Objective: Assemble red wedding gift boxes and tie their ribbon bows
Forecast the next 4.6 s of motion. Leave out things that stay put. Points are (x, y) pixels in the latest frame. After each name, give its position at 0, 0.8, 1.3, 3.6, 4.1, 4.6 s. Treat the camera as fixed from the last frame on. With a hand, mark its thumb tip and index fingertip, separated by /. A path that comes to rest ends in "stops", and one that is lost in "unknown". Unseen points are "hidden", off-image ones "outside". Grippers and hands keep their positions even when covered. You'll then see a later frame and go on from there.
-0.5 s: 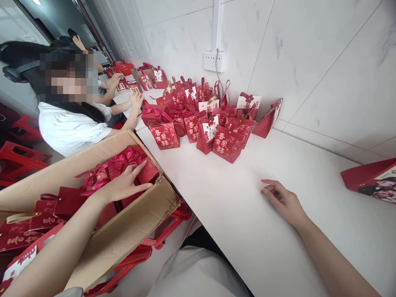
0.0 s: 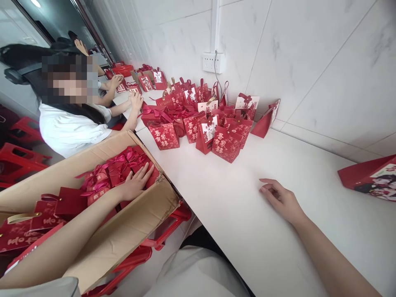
red gift box with couple picture: (372, 178) (372, 178) (380, 164) (246, 171) stops
red floral gift box: (165, 135) (165, 135) (165, 135) (179, 129) (200, 130) hidden
red gift box with white flap: (207, 134) (207, 134) (207, 134) (207, 134) (215, 134) (245, 139)
red floral gift box: (226, 145) (226, 145) (226, 145) (226, 145) (235, 149) (248, 155)
red floral gift box: (239, 130) (239, 130) (239, 130) (239, 130) (246, 137) (292, 175)
red floral gift box: hidden hidden hidden (244, 113) (264, 127) (324, 154)
left hand: (152, 188)/(153, 167) (276, 178)/(279, 178) (261, 163)/(263, 163) (170, 130)/(172, 128) (196, 129)/(198, 131) unknown
right hand: (264, 190)/(261, 182) (272, 178)/(268, 171) outside (242, 112)/(247, 107) (269, 128)/(268, 123) (353, 156)/(352, 151)

